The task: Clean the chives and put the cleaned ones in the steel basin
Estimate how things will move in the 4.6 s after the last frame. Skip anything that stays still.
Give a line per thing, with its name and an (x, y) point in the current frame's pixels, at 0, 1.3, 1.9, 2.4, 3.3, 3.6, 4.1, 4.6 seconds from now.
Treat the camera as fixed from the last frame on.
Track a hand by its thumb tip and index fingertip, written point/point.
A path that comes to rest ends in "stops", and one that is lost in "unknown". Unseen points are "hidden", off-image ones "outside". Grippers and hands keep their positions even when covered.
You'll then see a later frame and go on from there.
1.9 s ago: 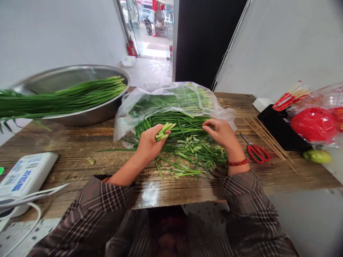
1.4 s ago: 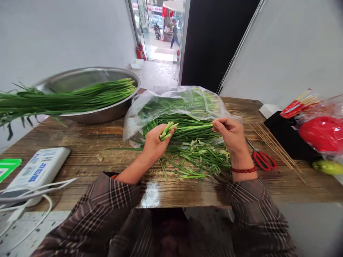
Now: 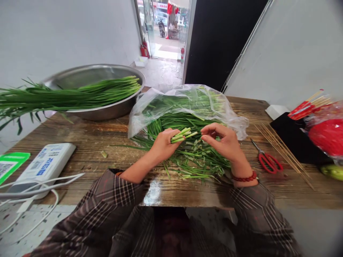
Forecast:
small bunch of green chives: (176, 138) (180, 142) (173, 134) (182, 145) (174, 139) (164, 124) (169, 131) (177, 137)
left hand: (184, 138)/(178, 145) (183, 143)/(183, 146) (183, 134)/(180, 137) (187, 145)/(189, 142) (178, 136)/(179, 132) (175, 123)/(175, 126) (183, 130)/(184, 131) (185, 138)/(181, 143)
right hand: (200, 138)/(199, 135) (192, 135)/(192, 141) (213, 131)/(213, 132) (192, 144)/(192, 148) (221, 125)/(216, 121) (219, 126)/(218, 125) (199, 134)/(198, 139) (194, 137)/(193, 134)

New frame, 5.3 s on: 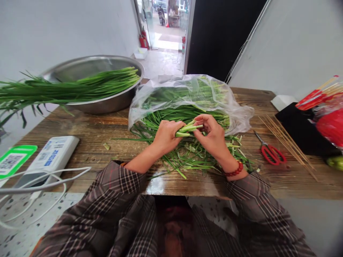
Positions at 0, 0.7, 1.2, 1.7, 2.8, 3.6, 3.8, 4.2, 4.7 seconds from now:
small bunch of green chives: (180, 131) (182, 128) (181, 129) (184, 136) (172, 119) (172, 121) (171, 120) (169, 117) (172, 124)
left hand: (185, 132)/(183, 135) (184, 132)/(181, 137) (185, 130)/(179, 136) (184, 135)/(184, 133) (176, 122)/(175, 123) (175, 124)/(175, 126) (174, 121)/(174, 123) (174, 119)/(172, 123) (180, 128)/(177, 134)
right hand: (195, 130)/(195, 121) (199, 127)/(194, 123) (197, 128)/(196, 125) (206, 118)/(203, 125) (209, 156)/(206, 152) (186, 173)/(189, 169) (186, 173)/(189, 172) (207, 136)/(206, 137) (189, 114)/(189, 120)

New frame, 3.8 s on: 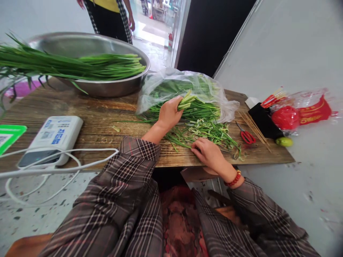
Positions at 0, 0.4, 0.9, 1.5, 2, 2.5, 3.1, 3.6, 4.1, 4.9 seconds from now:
left hand: (183, 106)/(183, 108) (185, 104)/(182, 108) (190, 112)/(186, 117) (191, 113)/(186, 118) (189, 107)/(186, 112) (192, 109)/(186, 115) (188, 109)/(181, 114) (190, 112)/(185, 115) (189, 112)/(184, 117) (191, 109)/(186, 115)
right hand: (193, 149)/(194, 149) (211, 117)/(209, 120) (197, 101)/(195, 107) (193, 114)/(193, 103) (195, 107)/(193, 108) (191, 112)/(187, 113) (202, 106)/(200, 109) (194, 110)/(192, 113) (203, 104)/(198, 108) (199, 107)/(196, 105)

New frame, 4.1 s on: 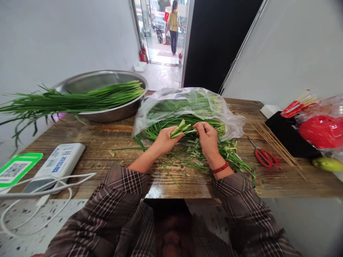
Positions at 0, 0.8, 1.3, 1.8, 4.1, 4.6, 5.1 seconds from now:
small bunch of green chives: (176, 131) (177, 129) (180, 119) (191, 128) (217, 118) (213, 119) (217, 120)
left hand: (183, 134)/(179, 138) (184, 132)/(181, 137) (188, 120)/(192, 116) (214, 138)/(209, 122) (178, 136)/(178, 130) unknown
right hand: (199, 123)/(195, 128) (193, 128)/(190, 126) (184, 138)/(187, 120) unknown

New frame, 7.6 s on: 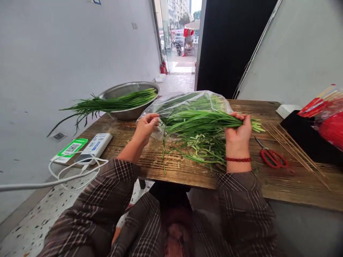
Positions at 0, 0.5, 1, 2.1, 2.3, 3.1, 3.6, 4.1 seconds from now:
small bunch of green chives: (212, 121) (212, 120) (212, 120) (213, 121) (214, 121) (123, 77) (121, 99) (122, 99)
left hand: (159, 119)/(159, 117) (167, 132)/(168, 124) (168, 133)/(163, 140) (218, 133)/(218, 117) (213, 130)/(212, 127) (138, 75)/(142, 73) (140, 100)/(140, 95) (187, 119)/(192, 116)
right hand: (250, 113)/(245, 119) (252, 117)/(251, 122) (255, 115)/(249, 120) (235, 109)/(226, 116) (233, 109)/(224, 117) (213, 113)/(207, 111) (216, 112)/(209, 112) (218, 113)/(211, 126)

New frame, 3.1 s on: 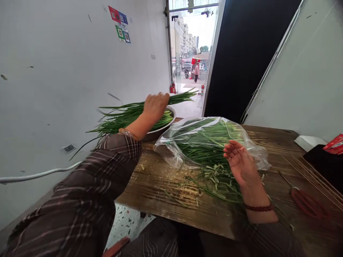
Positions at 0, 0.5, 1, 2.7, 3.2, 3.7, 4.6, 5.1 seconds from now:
small bunch of green chives: (151, 105) (143, 122) stops
translucent plastic bag: (209, 136) (209, 136) (207, 134) (208, 128) (209, 127) (206, 132) stops
large bunch of green chives: (212, 132) (212, 132) (212, 132) hidden hidden (211, 131) (213, 152) (215, 157)
left hand: (164, 103)/(166, 101) (159, 123)/(159, 117) (209, 148)/(213, 144) unknown
right hand: (242, 147)/(232, 143) (244, 146)/(233, 143) (243, 145)/(233, 157) (247, 145)/(243, 142) (243, 145)/(238, 148) (237, 147)/(237, 136) (250, 144)/(240, 148) (257, 143)/(245, 145)

